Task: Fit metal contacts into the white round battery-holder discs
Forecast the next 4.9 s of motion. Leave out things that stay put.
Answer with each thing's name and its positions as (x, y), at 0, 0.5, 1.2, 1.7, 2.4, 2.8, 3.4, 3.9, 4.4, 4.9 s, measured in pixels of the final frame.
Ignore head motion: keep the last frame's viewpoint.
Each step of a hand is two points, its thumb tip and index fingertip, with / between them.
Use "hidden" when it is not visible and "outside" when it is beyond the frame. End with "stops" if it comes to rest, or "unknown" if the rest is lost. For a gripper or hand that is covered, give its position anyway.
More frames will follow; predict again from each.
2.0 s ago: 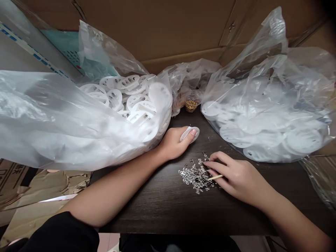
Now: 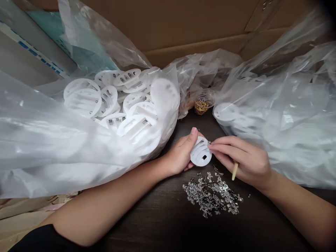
thin wooden stick: (235, 169) (229, 168) (235, 168) (235, 162) (230, 167) (230, 163) (236, 146) (243, 124) (242, 124) (241, 126)

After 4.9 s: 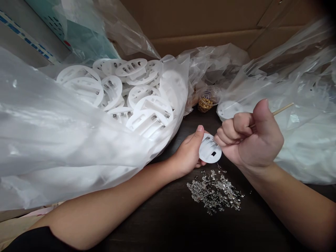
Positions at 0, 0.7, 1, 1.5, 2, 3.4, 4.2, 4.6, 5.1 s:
thin wooden stick: (256, 124) (256, 126) (259, 128) (256, 130) (260, 121) (248, 129) (262, 130) (257, 133) (285, 107)
left hand: (203, 126)/(213, 144) (204, 127)/(213, 144) (204, 127)/(212, 144) (205, 127)/(213, 144) (203, 127)/(212, 144) (207, 131)/(208, 147) (205, 130)/(211, 144) (205, 129)/(211, 143) (212, 132)/(215, 132)
right hand: (261, 100)/(251, 136) (265, 101)/(249, 137) (273, 101)/(251, 138) (260, 107)/(245, 141) (272, 88)/(250, 127) (250, 105)/(238, 136) (272, 102)/(251, 136) (256, 107)/(245, 142) (253, 100)/(245, 125)

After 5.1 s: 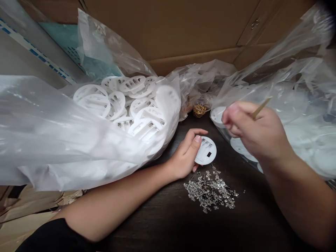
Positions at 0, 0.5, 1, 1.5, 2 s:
thin wooden stick: (254, 114) (228, 139) (227, 145) (237, 138) (241, 133)
left hand: (202, 136)/(207, 136) (199, 134)/(204, 131) (202, 144)/(207, 136) (197, 139)/(198, 146) (196, 140)/(201, 154)
right hand: (230, 109)/(227, 129) (208, 140)/(206, 143) (208, 145)/(209, 148) (210, 141)/(207, 144) (216, 140)/(221, 155)

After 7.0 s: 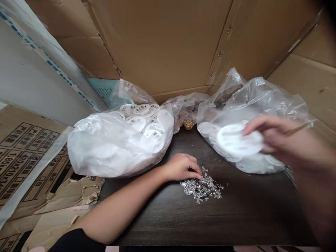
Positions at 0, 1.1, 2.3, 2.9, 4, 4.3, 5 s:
white round battery-holder disc: (239, 141) (192, 147) (196, 146) (200, 162) (196, 144) (192, 149) (190, 148)
thin wooden stick: (296, 130) hidden hidden (222, 171) hidden hidden (207, 169)
left hand: (203, 179)/(202, 178) (186, 140)/(194, 143) (196, 152)/(197, 147) (195, 160)/(192, 153) (198, 151)/(193, 152) (196, 151)/(192, 142) (193, 150)/(191, 144)
right hand: (238, 142)/(229, 144) (199, 147)/(193, 136) (205, 145)/(198, 142) (209, 172)/(204, 154) (205, 145)/(199, 136) (199, 147)/(193, 139) (206, 167)/(205, 169)

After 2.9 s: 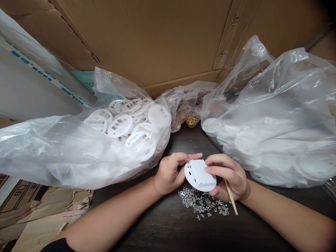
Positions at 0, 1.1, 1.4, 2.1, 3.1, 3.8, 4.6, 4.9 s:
white round battery-holder disc: (200, 175) (198, 148) (192, 153) stops
thin wooden stick: (230, 194) hidden hidden (211, 177) (218, 178) (227, 176) (242, 175) (243, 170)
small silver metal contact: hidden hidden hidden hidden hidden (214, 173) (219, 168) (220, 165)
left hand: (194, 169)/(191, 162) (199, 158)/(193, 157) (197, 157)/(193, 144) (193, 156)/(192, 147) (180, 144)/(191, 146) (182, 144)/(192, 146) stops
right hand: (212, 190)/(204, 167) (208, 150)/(201, 138) (201, 152)/(194, 141) (210, 175)/(208, 176) (214, 178)/(209, 172) (216, 174)/(218, 178) (221, 175)/(221, 168) (219, 168)/(223, 166)

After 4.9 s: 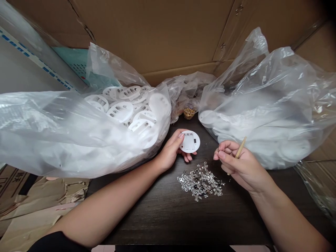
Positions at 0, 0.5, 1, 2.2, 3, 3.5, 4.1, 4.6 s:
white round battery-holder disc: (189, 141) (189, 142) (189, 143) (191, 142) (197, 147) stops
thin wooden stick: (238, 154) (237, 152) (237, 152) (225, 137) (210, 146) (208, 150) (209, 155) (209, 151)
small silver metal contact: (217, 151) (215, 150) (213, 153) (202, 132) (194, 138) (193, 140) stops
left hand: (185, 134)/(191, 136) (192, 141)/(191, 136) (193, 146)/(191, 135) (198, 154)/(191, 135) (205, 164)/(199, 141) (205, 166)/(198, 143) (206, 168)/(198, 143) (205, 170)/(198, 144)
right hand: (217, 153)/(220, 152) (216, 148)/(219, 151) (213, 151)/(219, 154) (205, 134)/(203, 131) (197, 142)/(193, 138) (199, 144)/(191, 138) (200, 145)/(196, 140) (198, 145)/(196, 143)

